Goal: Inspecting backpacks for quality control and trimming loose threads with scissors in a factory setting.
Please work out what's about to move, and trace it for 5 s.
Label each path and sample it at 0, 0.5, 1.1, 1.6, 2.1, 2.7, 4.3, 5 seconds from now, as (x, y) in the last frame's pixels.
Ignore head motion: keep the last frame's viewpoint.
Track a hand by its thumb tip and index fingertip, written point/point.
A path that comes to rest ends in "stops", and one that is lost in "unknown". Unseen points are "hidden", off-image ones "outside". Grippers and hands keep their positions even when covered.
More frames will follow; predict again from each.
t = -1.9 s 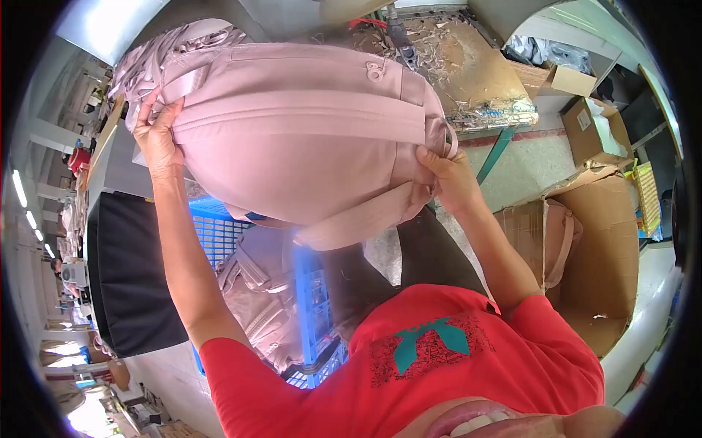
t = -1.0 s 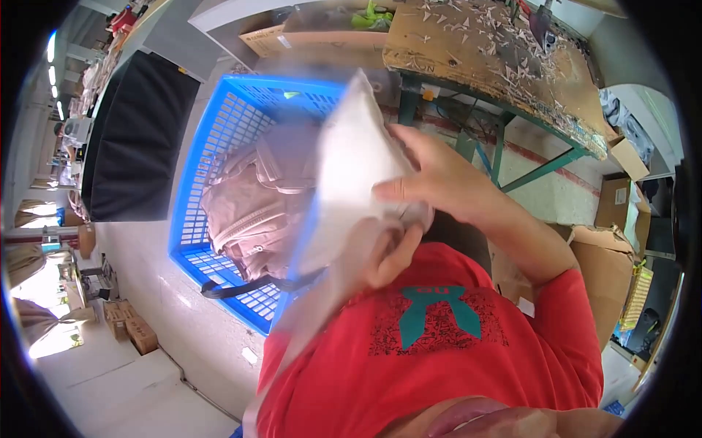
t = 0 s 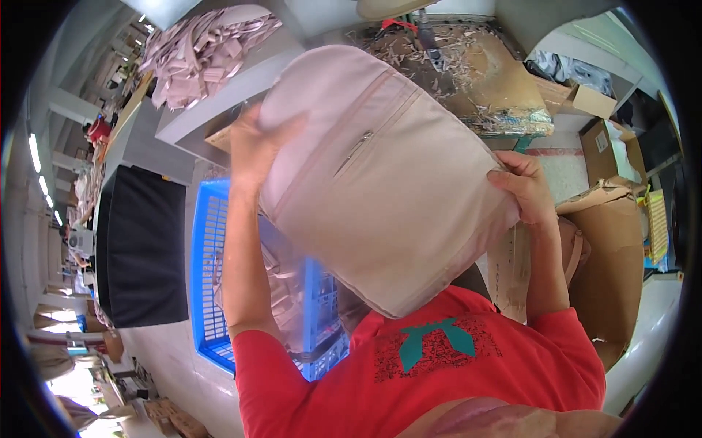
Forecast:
pink backpack: (384, 184) (400, 169) (404, 165) (405, 162) (404, 163) (419, 175) (321, 222) (343, 163)
left hand: (301, 120)/(288, 103) (320, 99)/(307, 87) (328, 95)/(316, 84) (329, 93)/(316, 83) (332, 95)/(320, 85) (352, 109)/(337, 97) (247, 229)/(234, 194) (227, 206)/(243, 181)
right hand: (492, 177)/(483, 159) (500, 157)/(491, 141) (502, 161)/(495, 144) (504, 158)/(498, 139) (507, 161)/(499, 143) (520, 185)/(514, 166) (311, 145)/(305, 123) (464, 189)/(459, 175)

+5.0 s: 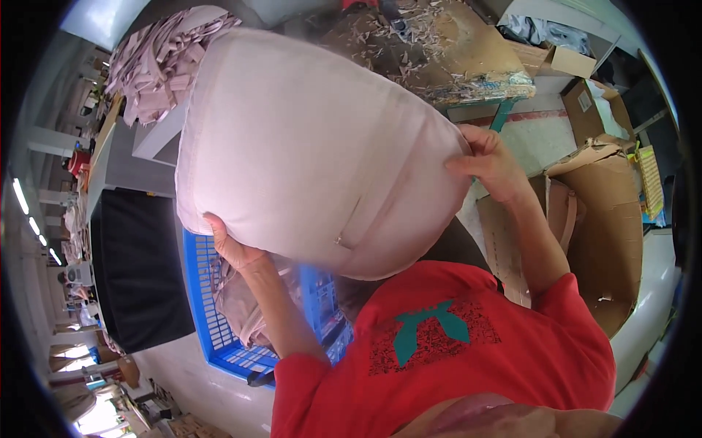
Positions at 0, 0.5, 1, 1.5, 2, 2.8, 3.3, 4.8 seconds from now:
pink backpack: (318, 153) (344, 120) (355, 118) (347, 126) (337, 133) (464, 181) (620, 232) (562, 217)
pink backpack: (247, 304) (247, 304) (247, 304) (247, 304) (247, 304) (247, 304) (263, 289) (323, 160)
left hand: (208, 215)/(222, 187) (237, 180)/(252, 157) (246, 170)/(259, 152) (244, 181)/(257, 165) (256, 186)/(271, 169) (389, 235)/(399, 220) (278, 240)/(273, 242) (234, 133)/(228, 116)
right hand: (450, 164)/(443, 149) (460, 101)/(453, 85) (467, 101)/(461, 87) (439, 78)/(436, 72) (457, 93)/(452, 84) (626, 213)/(627, 196) (620, 246)/(622, 239) (370, 123)/(361, 111)

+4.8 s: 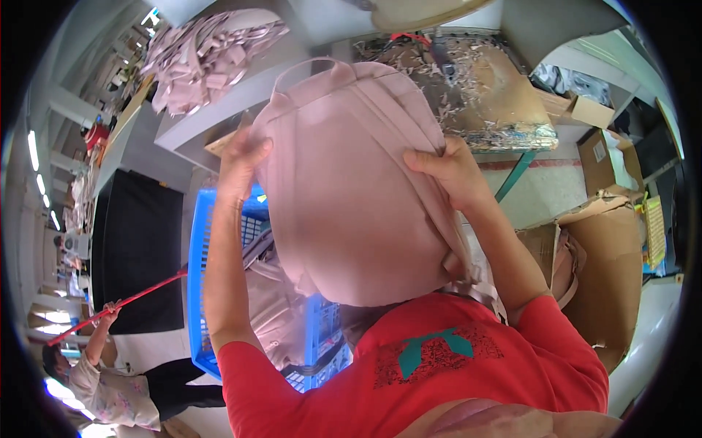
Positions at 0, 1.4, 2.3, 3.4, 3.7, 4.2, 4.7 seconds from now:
pink backpack: (356, 186) (324, 202) (365, 140) (316, 241) (263, 299) (264, 259) (311, 232)
left hand: (271, 144)/(265, 125) (240, 201)/(240, 178) (259, 116)/(266, 105) (258, 297)/(247, 212) (218, 276)/(222, 272) (213, 222)/(209, 210) (244, 191)/(242, 183)
right hand: (410, 159)/(401, 145) (455, 174)/(471, 139) (424, 147)/(422, 138) (383, 213)/(369, 206) (276, 226)/(270, 164) (340, 239)/(316, 211) (410, 211)/(398, 176)

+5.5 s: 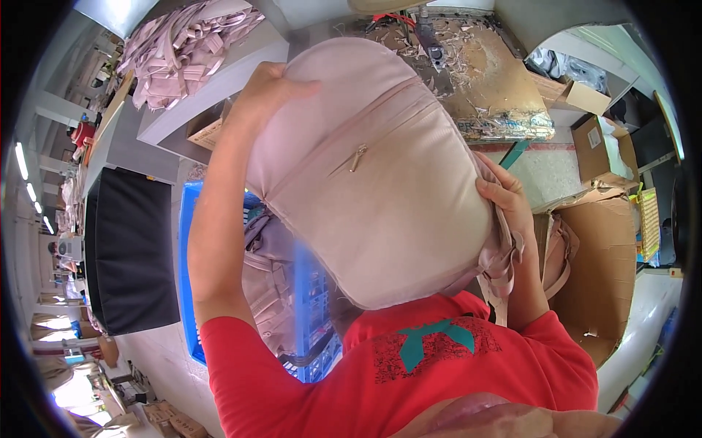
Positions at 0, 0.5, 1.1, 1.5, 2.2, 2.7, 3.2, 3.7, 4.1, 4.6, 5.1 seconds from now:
pink backpack: (371, 175) (385, 170) (379, 168) (383, 161) (303, 256) (240, 225) (335, 173) (391, 168) (374, 163) (380, 157) (371, 165)
left hand: (318, 85)/(311, 82) (335, 80)/(322, 73) (316, 82)/(304, 80) (319, 74)/(308, 72) (276, 271)/(266, 228) (184, 291)/(178, 267) (234, 226)/(238, 200) (300, 161)/(296, 152) (266, 131)/(259, 119) (277, 121)/(268, 108) (259, 139)/(251, 128)
right hand: (480, 182)/(473, 156) (496, 171)/(487, 145) (488, 153)/(478, 127) (492, 145)/(482, 120) (276, 171)/(272, 174) (364, 268)/(350, 238) (452, 157)/(442, 141) (473, 146)/(467, 135) (472, 118)/(470, 117) (479, 119)/(476, 115) (458, 110)/(460, 110)

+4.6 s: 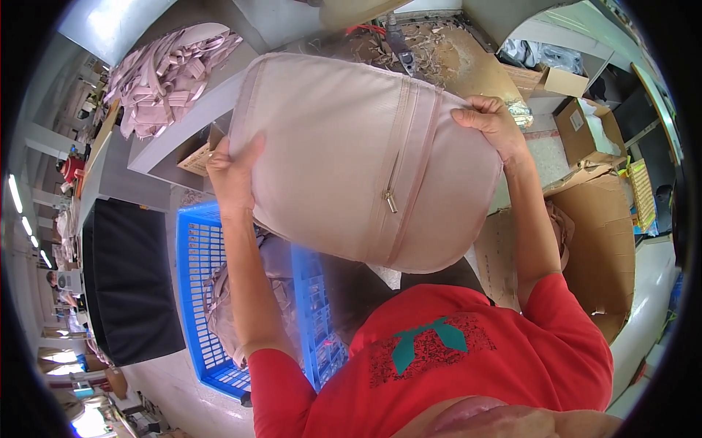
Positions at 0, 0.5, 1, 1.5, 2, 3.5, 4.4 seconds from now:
pink backpack: (364, 164) (356, 173) (350, 166) (356, 166) (354, 171) (398, 187) (635, 189)
left hand: (262, 139)/(253, 128) (246, 158)/(238, 148) unknown
right hand: (456, 116)/(453, 112) (434, 110)/(437, 110) (427, 95)/(431, 93) (443, 109)/(444, 107) (435, 103)/(437, 101) (500, 172)/(502, 171) (665, 250)/(667, 242)

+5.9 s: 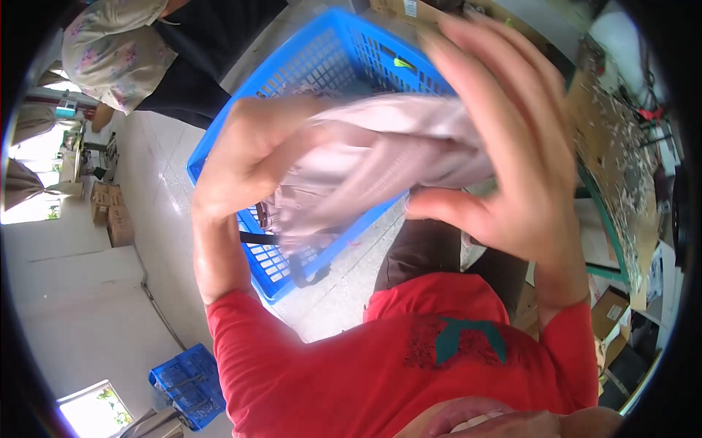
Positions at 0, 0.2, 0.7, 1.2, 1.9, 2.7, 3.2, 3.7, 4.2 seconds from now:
pink backpack: (373, 159) (426, 200) (555, 185) (590, 147) (593, 139) (584, 189) (587, 184) (587, 182) (584, 170)
left hand: (328, 133)/(348, 117) (424, 158)/(422, 131) (409, 82)/(412, 63) outside outside (505, 118)/(511, 86) (539, 81)/(535, 68) (559, 84)/(553, 74) (542, 73)/(534, 59)
right hand: (442, 165)/(464, 71) (495, 203)/(498, 185) (613, 237)/(612, 222) (642, 209)/(635, 202) (640, 210)/(634, 202) (647, 229)/(666, 221) (597, 254)/(590, 242) (604, 254)/(595, 243) (578, 257)/(570, 248)

